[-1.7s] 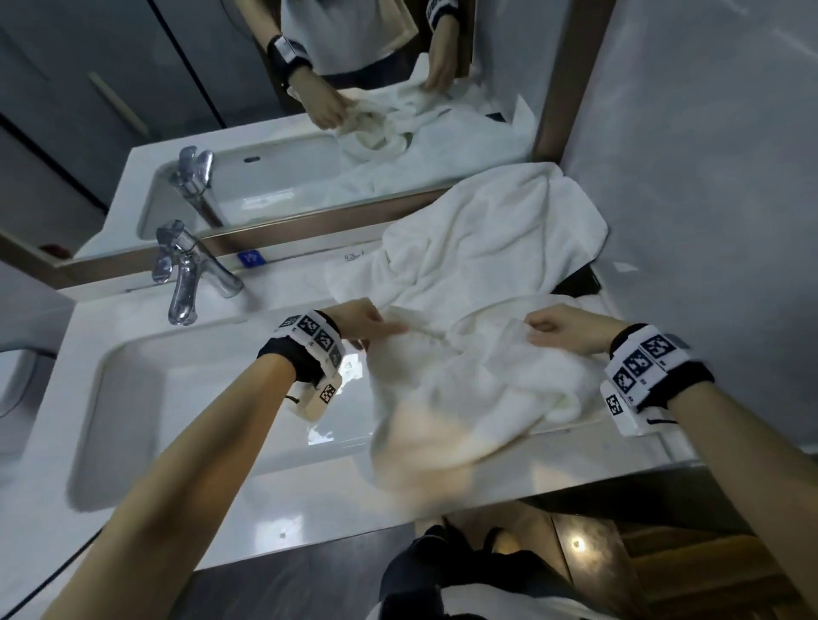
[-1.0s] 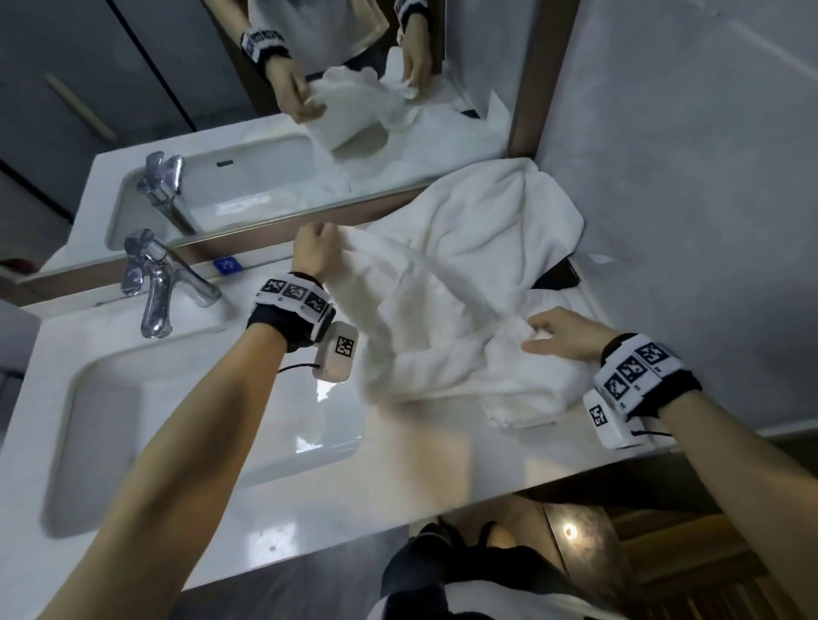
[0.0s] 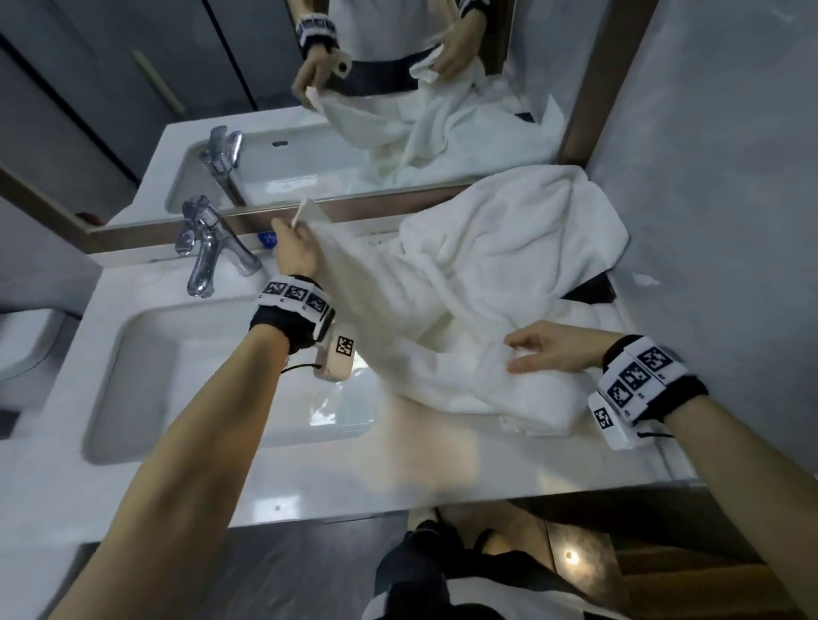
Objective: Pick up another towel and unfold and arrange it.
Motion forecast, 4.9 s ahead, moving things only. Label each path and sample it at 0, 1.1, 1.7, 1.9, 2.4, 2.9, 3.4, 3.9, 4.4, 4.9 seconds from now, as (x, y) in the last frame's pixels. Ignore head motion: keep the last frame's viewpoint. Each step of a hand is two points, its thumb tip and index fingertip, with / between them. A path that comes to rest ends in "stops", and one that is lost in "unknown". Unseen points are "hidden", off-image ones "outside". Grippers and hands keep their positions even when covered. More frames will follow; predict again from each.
plain white towel: (428, 326) (426, 356) (422, 357) (422, 356) (375, 286) (406, 313) (412, 309) (413, 313) (415, 317) (415, 288)
left hand: (299, 225)/(296, 229) (367, 295)/(384, 302) (361, 298)/(364, 307) (360, 298)/(364, 307) (235, 194)/(248, 206) (294, 250)/(301, 261) (296, 249)/(303, 254) (304, 258)/(306, 266) (310, 258)/(312, 268) (297, 239)/(300, 248)
right hand: (502, 368)/(504, 371) (382, 305)/(396, 290) (375, 299)/(393, 299) (375, 299)/(392, 298) (439, 273)/(477, 269) (501, 314)/(508, 307) (507, 279)/(522, 275) (533, 276)/(511, 265) (515, 298)/(522, 279) (540, 222)/(528, 224)

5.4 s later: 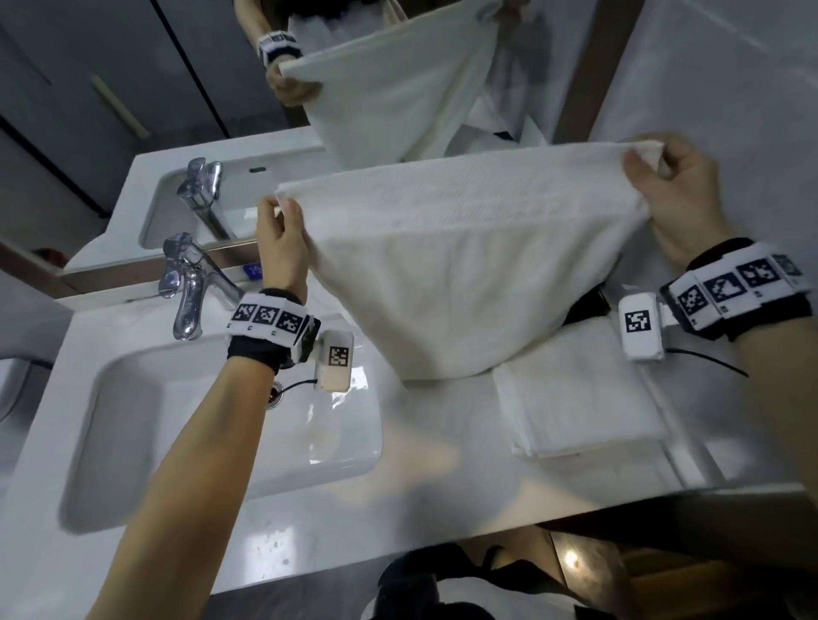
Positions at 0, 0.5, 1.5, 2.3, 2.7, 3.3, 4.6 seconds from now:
plain white towel: (460, 249) (475, 343) (492, 346) (477, 349) (478, 280) (509, 327) (491, 314)
left hand: (290, 200)/(299, 213) (352, 361)/(353, 366) (481, 367)/(470, 352) (370, 386)/(363, 386) (312, 259)/(305, 261) (323, 271)/(310, 279) (369, 306)/(368, 309)
right hand: (627, 151)/(627, 147) (588, 325)/(599, 306) (600, 312)/(596, 311) (593, 330)/(588, 324) (651, 208)/(638, 202) (650, 225)/(648, 237) (583, 294)/(582, 297)

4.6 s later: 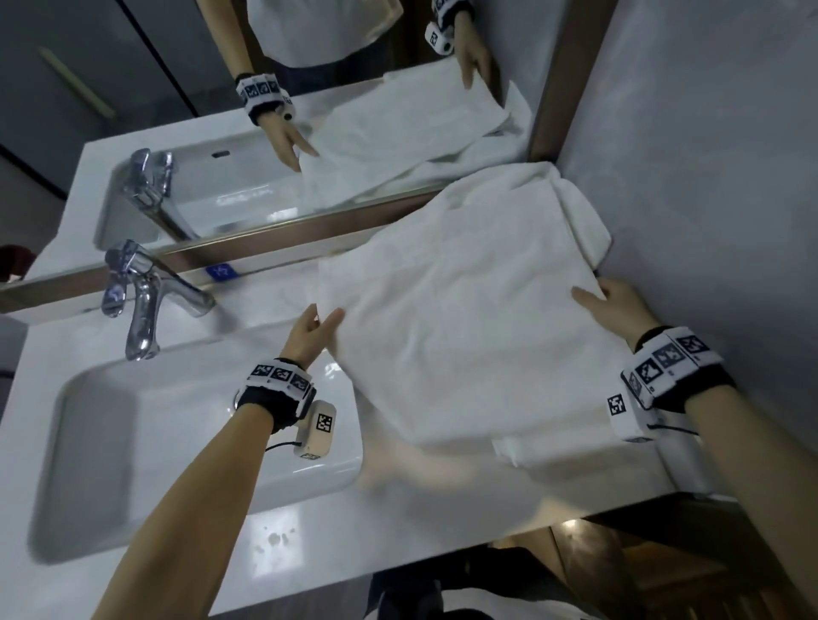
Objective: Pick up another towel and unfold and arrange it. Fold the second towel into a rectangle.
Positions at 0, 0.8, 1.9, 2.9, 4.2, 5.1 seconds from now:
plain white towel: (473, 313) (480, 331) (473, 336) (473, 341) (453, 288) (447, 274)
left hand: (342, 310)/(341, 311) (337, 350)/(353, 353) (357, 448)/(350, 417) (370, 445)/(362, 464) (295, 315)/(308, 333) (331, 258)/(314, 281)
right hand: (571, 288)/(571, 290) (611, 334)/(611, 327) (630, 387)/(622, 391) (631, 384)/(637, 360) (591, 223)/(594, 227) (529, 193)/(539, 211)

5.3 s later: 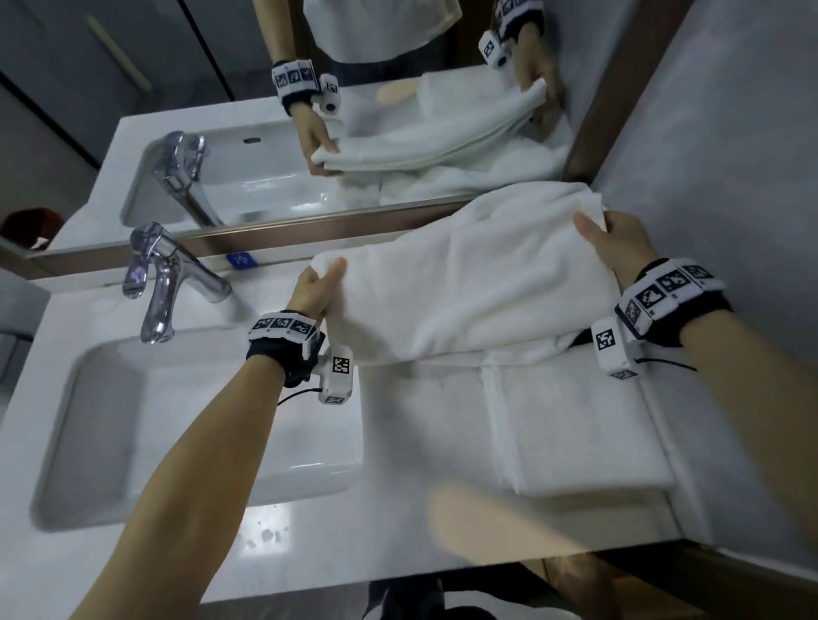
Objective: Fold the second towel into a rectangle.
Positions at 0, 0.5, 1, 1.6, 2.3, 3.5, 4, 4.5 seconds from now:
plain white towel: (467, 288) (479, 347) (489, 347) (489, 418) stops
left hand: (344, 260)/(346, 267) (316, 316)/(305, 323) (311, 374)/(304, 361) (347, 405)/(337, 402) (357, 378)/(348, 380) (389, 427)/(356, 379) (499, 430)/(481, 377) (436, 437)/(413, 370)
right hand: (574, 213)/(577, 230) (622, 262)/(621, 273) (668, 328)/(666, 301) (627, 405)/(630, 390) (588, 369)/(589, 355) (612, 427)/(629, 418) (513, 417)/(511, 373) (606, 426)/(640, 388)

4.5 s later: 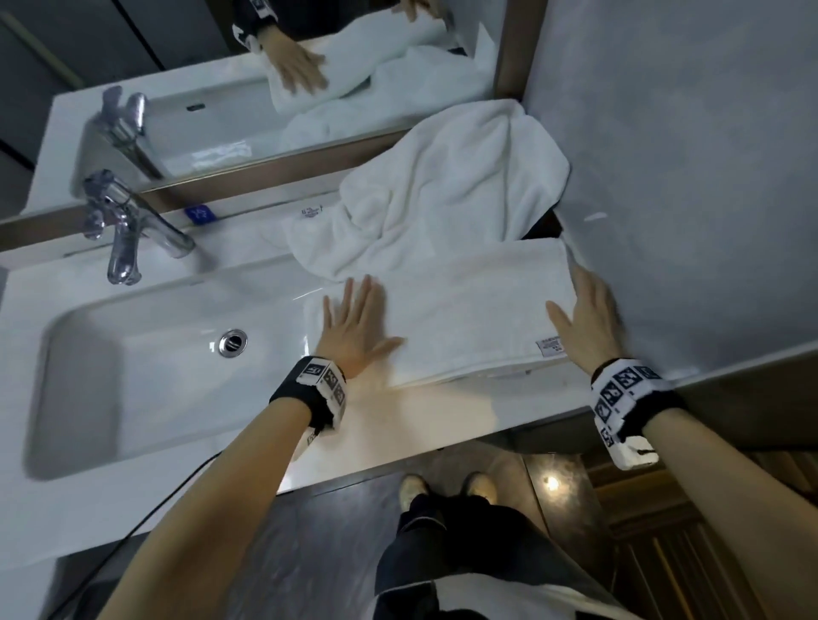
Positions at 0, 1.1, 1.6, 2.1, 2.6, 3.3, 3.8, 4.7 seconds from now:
plain white towel: (447, 313) (370, 319) (367, 323) (377, 332) (367, 332) (531, 283) (529, 294) (530, 301)
left hand: (403, 337)/(375, 283) (320, 357)/(303, 347) (303, 375)/(311, 362) (359, 324)/(343, 290) (330, 322)/(300, 346) (483, 282)/(459, 291) (520, 288)/(498, 239) (438, 240)/(453, 222)
right hand: (550, 305)/(576, 267) (346, 303)/(357, 283) (299, 346)/(323, 309) (386, 316)/(390, 277) (399, 324)/(428, 285) (595, 263)/(600, 232) (553, 275)/(558, 235) (539, 248)/(545, 261)

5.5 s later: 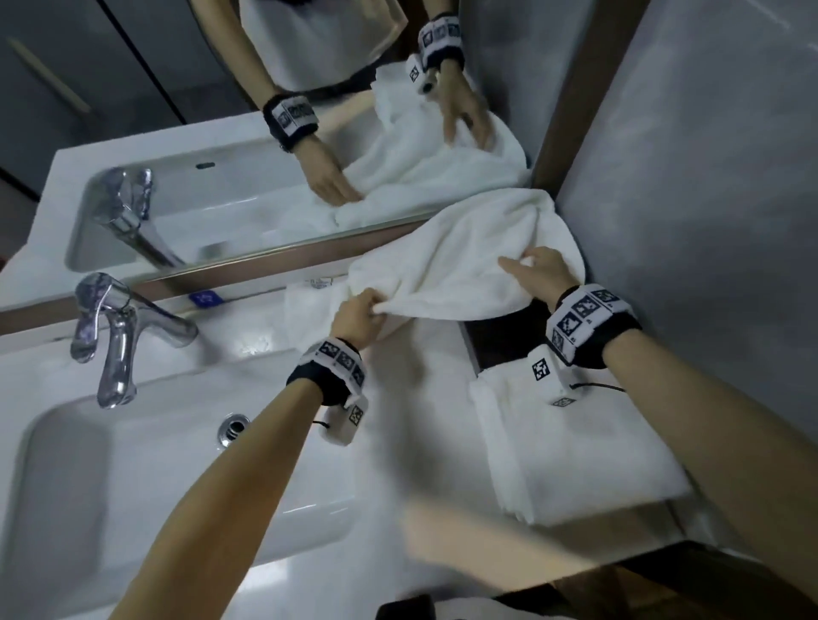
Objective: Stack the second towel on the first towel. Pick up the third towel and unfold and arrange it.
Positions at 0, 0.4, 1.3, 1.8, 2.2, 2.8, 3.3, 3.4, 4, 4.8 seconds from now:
white towel with red logo: (454, 262) (446, 285) (409, 292) (374, 439) (371, 511) (321, 457) (310, 366) (311, 340) (395, 267) (398, 323)
left hand: (385, 314)/(381, 303) (327, 295)/(317, 286) (324, 228)/(336, 220) (285, 350)/(296, 323) (289, 422)/(329, 412) (261, 368)/(283, 350) (184, 238)/(214, 219) (138, 207)/(175, 204) (157, 205)/(177, 226) (258, 304)/(261, 318)
right hand: (499, 257)/(514, 264) (552, 272)/(568, 241) (491, 234)/(453, 222) (341, 348)/(357, 373) (319, 406)/(340, 426) (315, 380)/(337, 377) (350, 354)/(356, 354) (385, 351)/(394, 358) (526, 168)/(550, 167) (507, 248)/(506, 239)

